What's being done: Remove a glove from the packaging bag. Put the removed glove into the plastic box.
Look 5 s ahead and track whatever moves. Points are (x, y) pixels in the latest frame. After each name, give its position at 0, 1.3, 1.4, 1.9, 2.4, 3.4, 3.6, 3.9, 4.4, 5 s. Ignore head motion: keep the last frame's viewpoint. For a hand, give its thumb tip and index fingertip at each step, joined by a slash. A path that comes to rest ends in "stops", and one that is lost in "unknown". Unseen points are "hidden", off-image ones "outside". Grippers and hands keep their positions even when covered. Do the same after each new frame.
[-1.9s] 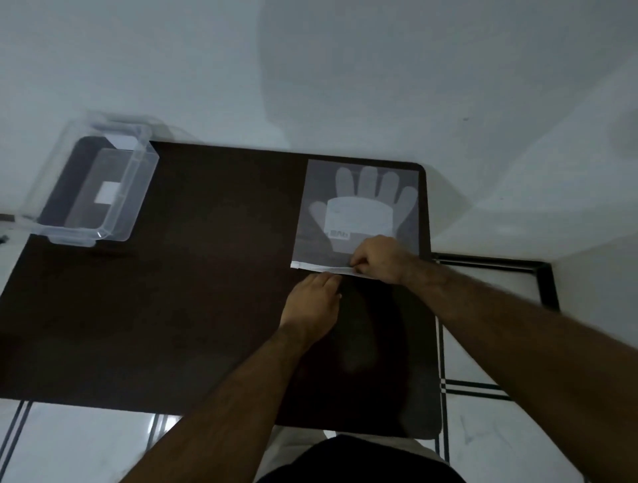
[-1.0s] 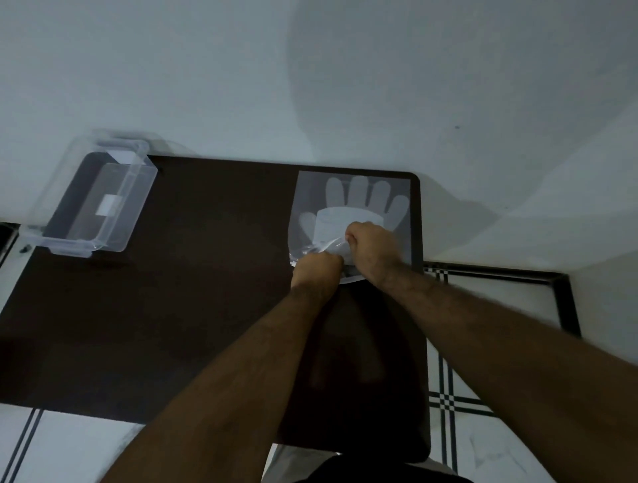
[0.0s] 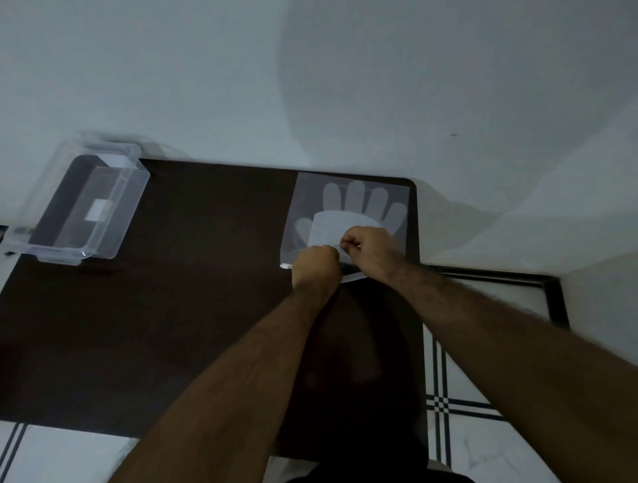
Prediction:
translucent zip packaging bag: (347, 227) (359, 230) (359, 229) (352, 240) (350, 237) (349, 229) (347, 231) (340, 234) stops
clear disposable plastic glove: (351, 221) (364, 220) (363, 220) (347, 242) (339, 275) (326, 356) (324, 358) (318, 359) stops
left hand: (330, 259)/(331, 264) (327, 252)/(328, 254) (327, 254)/(329, 254) (318, 281)/(322, 272) (313, 325)/(316, 307) (290, 440)/(294, 418) (293, 437)/(294, 419) (291, 425)/(294, 383) (248, 427)/(253, 408) (263, 406)/(268, 402)
right hand: (345, 245)/(342, 246) (343, 241)/(342, 247) (344, 229)/(346, 242) (349, 233)/(352, 220) (348, 228)/(352, 210) (336, 273)/(334, 255) (335, 275)/(334, 262) (317, 335)/(312, 316) (271, 418)/(286, 404) (291, 392)/(290, 396)

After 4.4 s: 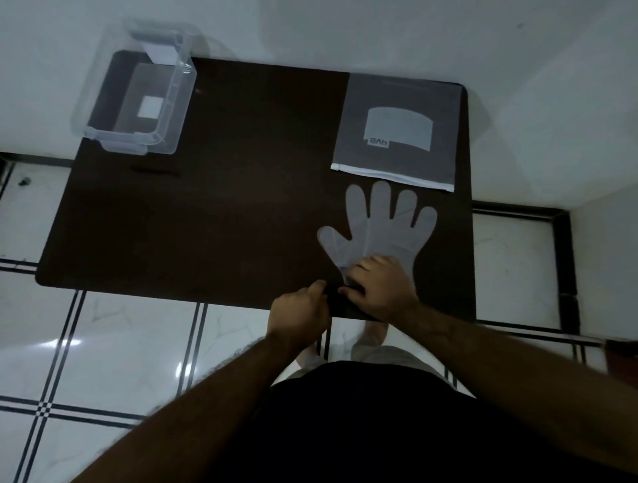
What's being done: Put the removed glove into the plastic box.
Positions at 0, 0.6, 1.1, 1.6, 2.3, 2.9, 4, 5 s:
clear disposable plastic glove: (381, 242) (378, 240) (381, 239) (386, 229) (433, 191) (510, 133) (177, 22) outside
clear disposable plastic glove: hidden hidden hidden (380, 266) (382, 244) (373, 254) stops
left hand: (324, 292)/(324, 281) (335, 277)/(338, 274) (356, 264)/(358, 263) (372, 265)/(372, 260) (381, 268)/(382, 257) (477, 111)/(492, 44) outside outside
right hand: (342, 287)/(350, 280) (358, 267)/(358, 269) (371, 259)/(369, 263) (394, 229)/(394, 227) (449, 154)/(448, 156) (501, 67)/(497, 62) outside outside

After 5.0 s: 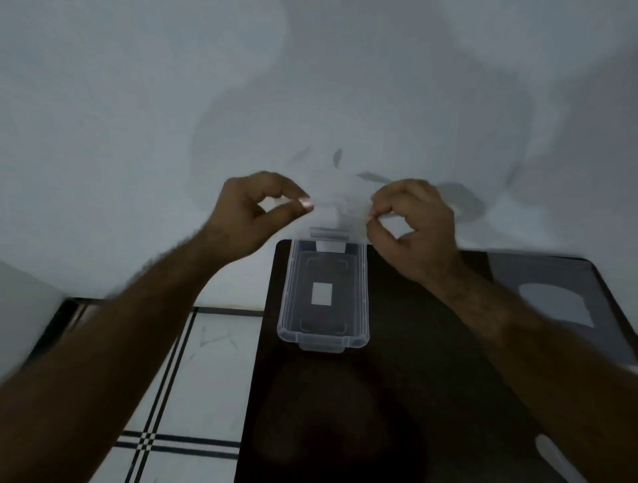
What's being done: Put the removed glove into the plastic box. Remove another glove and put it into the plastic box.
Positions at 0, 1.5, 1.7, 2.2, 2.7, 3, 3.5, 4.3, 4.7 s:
clear disposable plastic glove: (337, 197) (322, 289) (322, 290) (323, 289) (325, 289) (325, 288) (328, 290) stops
clear disposable plastic glove: (563, 466) (563, 466) (563, 466) (563, 466) (563, 466) (563, 466) (563, 466) (570, 430) (567, 440)
left hand: (303, 205)/(303, 202) (311, 316)/(301, 311) (310, 315)/(299, 310) (307, 293)/(314, 275) (308, 284)/(318, 268) (309, 290)/(317, 273) (307, 307)/(317, 290) outside outside
right hand: (376, 218)/(378, 215) (333, 314)/(338, 309) (339, 316)/(335, 296) (332, 296)/(332, 279) (330, 309)/(334, 300) (328, 314)/(333, 307) (333, 325)/(329, 319) outside outside

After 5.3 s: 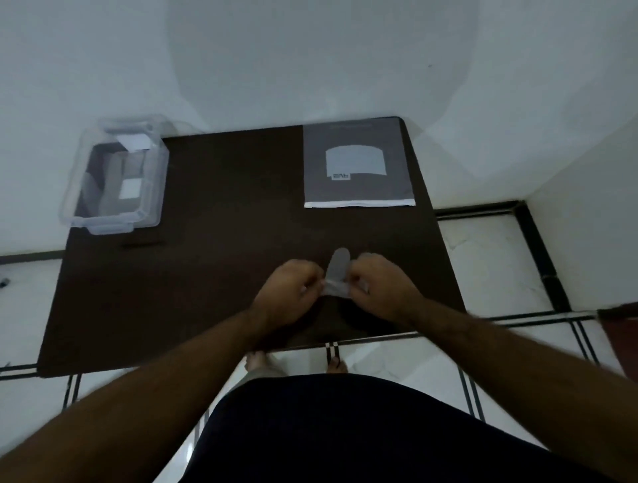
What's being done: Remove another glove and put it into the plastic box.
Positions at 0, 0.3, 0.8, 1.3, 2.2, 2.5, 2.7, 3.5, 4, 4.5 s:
clear disposable plastic glove: (337, 277) (284, 225) (151, 173) (106, 152) (129, 147) (137, 176) (142, 180) (146, 189) (145, 188) (138, 187)
left hand: (323, 281)/(323, 282) (229, 200)/(230, 200) (70, 160)/(75, 143) (22, 112)/(26, 111) (70, 176)/(77, 173) (88, 185)/(85, 190) (95, 188)/(94, 193) (111, 205)/(104, 213) (103, 206)/(107, 215) (97, 216)/(96, 217)
right hand: (345, 286)/(350, 285) (275, 189)/(270, 184) (102, 110)/(107, 117) (59, 102)/(64, 94) (113, 171)/(125, 176) (131, 186)/(139, 187) (138, 197)/(145, 192) (138, 186)/(148, 179) (135, 178)/(150, 170) (135, 203)/(142, 190)

